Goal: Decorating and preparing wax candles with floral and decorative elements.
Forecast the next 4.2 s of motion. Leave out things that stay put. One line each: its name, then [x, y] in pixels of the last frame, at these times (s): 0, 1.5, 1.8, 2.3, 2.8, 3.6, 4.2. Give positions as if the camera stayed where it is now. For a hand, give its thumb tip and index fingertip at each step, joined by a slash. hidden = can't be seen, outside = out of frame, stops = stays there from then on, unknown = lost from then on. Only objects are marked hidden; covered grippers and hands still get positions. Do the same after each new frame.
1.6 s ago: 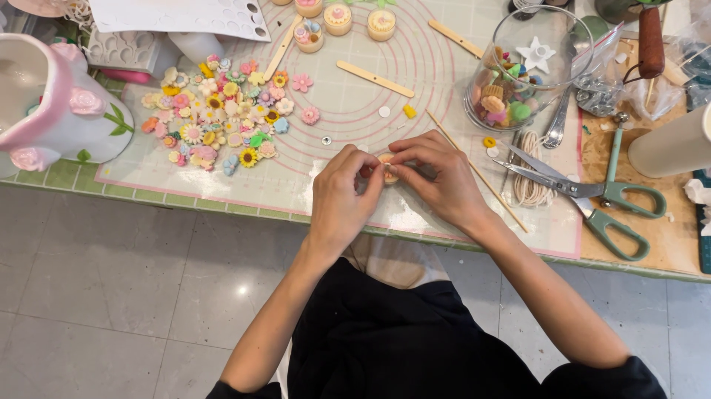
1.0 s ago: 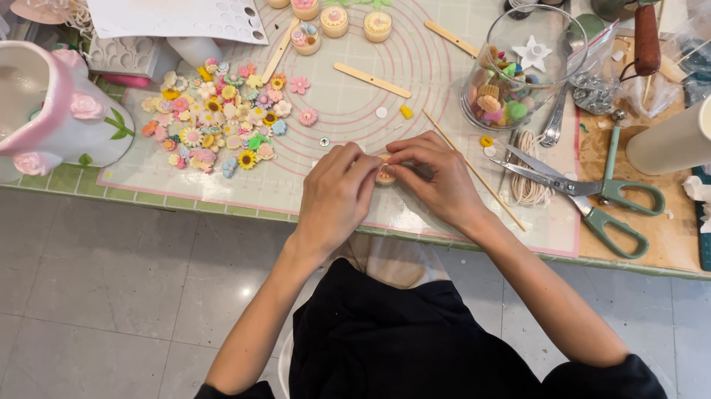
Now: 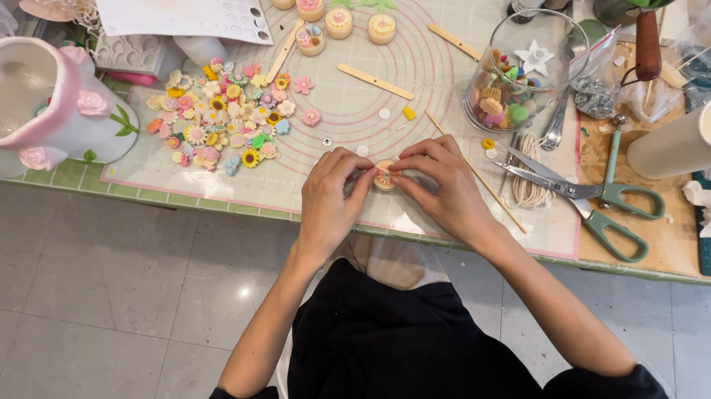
left hand: [374, 171]/[370, 166] [382, 190]/[375, 183] [386, 195]/[379, 183] [393, 184]/[383, 176] [385, 170]/[378, 169] [383, 164]/[375, 165] [380, 174]/[378, 166]

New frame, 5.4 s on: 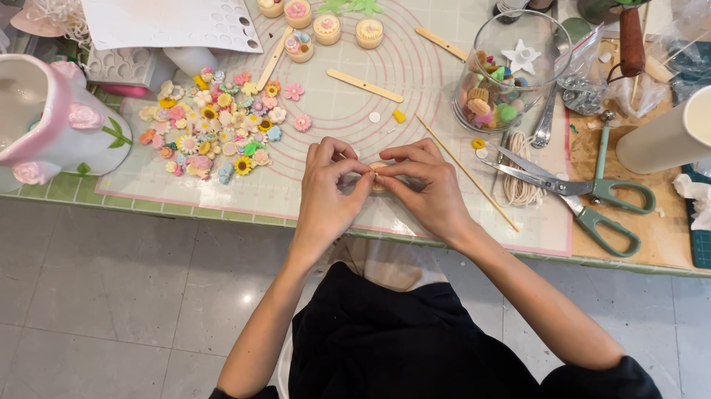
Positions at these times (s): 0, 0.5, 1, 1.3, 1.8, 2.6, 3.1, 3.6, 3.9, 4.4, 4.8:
small round candle with orange flower: [378, 176] [380, 180] [370, 193] [370, 191] [371, 191] [377, 181] [378, 184] stops
left hand: [370, 178]/[368, 174] [365, 182]/[359, 165] [374, 208]/[372, 145] [370, 201]/[353, 180] [368, 205]/[362, 158] [380, 186]/[372, 178] stops
right hand: [382, 184]/[379, 171] [520, 192]/[529, 160] [588, 240]/[611, 196] [591, 229]/[624, 195] [402, 181]/[393, 171] [387, 176]/[389, 182] [385, 184]/[389, 177] [385, 184]/[390, 176] [383, 183]/[388, 178] [385, 187]/[389, 177] [387, 188]/[391, 180]

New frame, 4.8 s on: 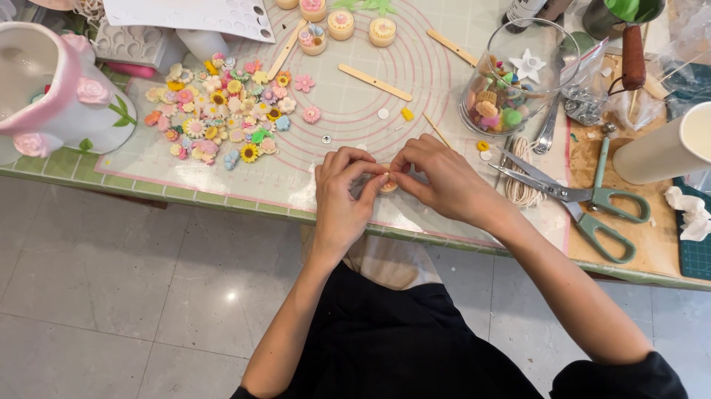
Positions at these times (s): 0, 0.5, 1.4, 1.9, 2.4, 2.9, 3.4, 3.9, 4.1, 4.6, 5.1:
small round candle with orange flower: [387, 180] [387, 180] [388, 178] [386, 179] [401, 195] [414, 219] [418, 220] [419, 218] [421, 218] [388, 173] [386, 176]
green-handled scissors: [572, 201] [572, 201] [535, 230] [495, 210] [483, 210] [477, 219] [474, 219] [471, 219] [471, 218] [571, 210] [579, 213]
left hand: [386, 179]/[383, 172] [385, 179]/[381, 173] [386, 179]/[381, 173] [394, 200]/[384, 160] [400, 216]/[383, 167] [400, 246]/[402, 169] [401, 245]/[404, 172] [402, 238]/[405, 170] [404, 238]/[406, 171] [394, 192]/[380, 151] [382, 183]/[377, 162]
right hand: [394, 182]/[399, 175] [475, 175]/[476, 160] [522, 263]/[528, 258] [488, 250]/[488, 264] [482, 252]/[510, 227] [478, 271]/[506, 212] [471, 267]/[503, 216] [469, 262]/[507, 227] [470, 259]/[510, 232] [584, 245]/[611, 226] [607, 219]/[618, 199]

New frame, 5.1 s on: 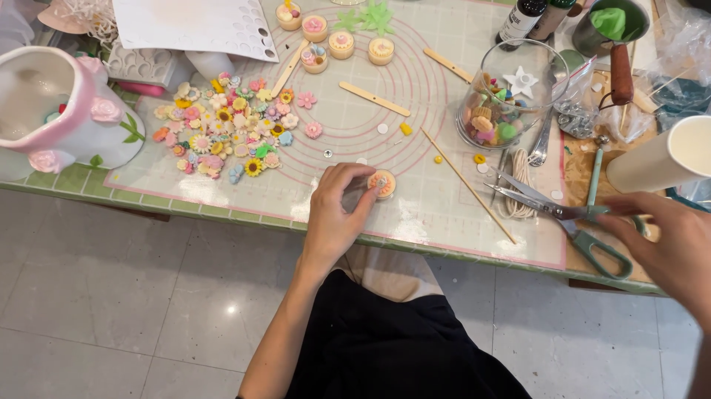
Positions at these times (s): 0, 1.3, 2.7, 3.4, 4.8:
small round candle with orange flower: [381, 184] [362, 68] [370, 56] stops
flat wooden wick-holder stick: [374, 99] [374, 99] [374, 99] [374, 99] [218, 103]
left hand: [377, 190]/[372, 171] [366, 72]/[356, 22] [346, 85]/[361, 55] [369, 59]/[361, 38] [219, 116]/[213, 100]
right hand: [597, 225]/[607, 206] [454, 201]/[453, 188] [461, 212]/[459, 198] [470, 210]/[468, 197] [490, 119]/[598, 48]

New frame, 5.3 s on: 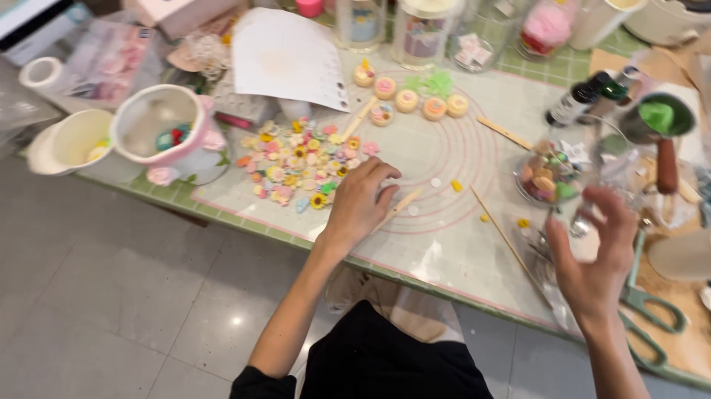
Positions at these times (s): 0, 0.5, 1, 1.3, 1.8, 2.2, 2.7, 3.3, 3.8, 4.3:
paper cup of wax daisies and leaves: [89, 144] [89, 144] [75, 149] [32, 153] [390, 216] [494, 217] [472, 227] [471, 228] [472, 230] [461, 244]
white ceramic vase with pink roses: [169, 135] [169, 135] [169, 135] [169, 135] [169, 135] [169, 135] [169, 135] [185, 134] [203, 158] [180, 149]
left hand: [392, 190]/[390, 176] [141, 145]/[121, 137] [121, 170]/[96, 172] [87, 178]/[55, 196] [368, 249]/[356, 235] [338, 216]/[331, 184] [204, 158]/[162, 128] [209, 175]/[197, 180] [211, 196]/[207, 201] [208, 186]/[200, 194]
right hand: [550, 221]/[601, 194] [512, 231]/[514, 216] [499, 225]/[500, 214] [495, 224]/[494, 210] [423, 273]/[463, 189] [461, 253]/[537, 188] [448, 260]/[511, 196] [448, 260]/[507, 198] [448, 262]/[507, 202] [446, 273]/[506, 219]

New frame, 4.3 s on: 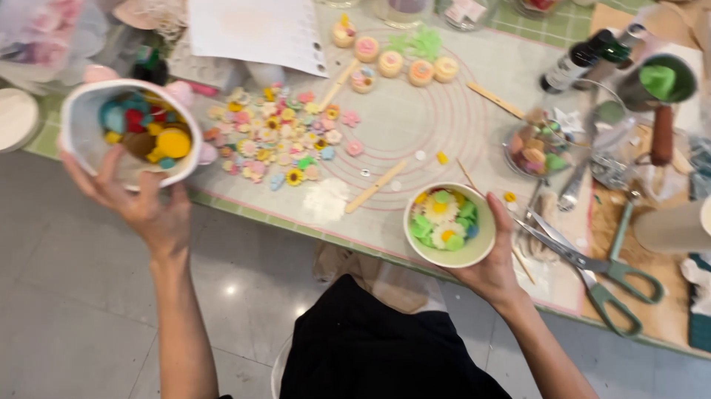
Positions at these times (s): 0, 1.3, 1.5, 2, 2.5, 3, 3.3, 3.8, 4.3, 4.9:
paper cup of wax daisies and leaves: [449, 226] [631, 184] [626, 170] [598, 187] [571, 219] [511, 227] [588, 215] outside outside outside
white ceramic vase with pink roses: [133, 133] [415, 199] [457, 227] [462, 223] [420, 187] outside outside outside outside outside
left hand: [171, 173]/[161, 183] [369, 235]/[366, 237] [408, 264]/[404, 250] [413, 260]/[413, 247] [390, 238]/[379, 222] [466, 72]/[457, 31] [482, 77]/[476, 49] outside outside outside
right hand: [434, 255]/[496, 199] [550, 214]/[633, 166] [544, 214]/[613, 152] [529, 222]/[623, 161] [518, 251]/[576, 195] [476, 259]/[532, 197] [523, 241]/[627, 184] outside outside outside

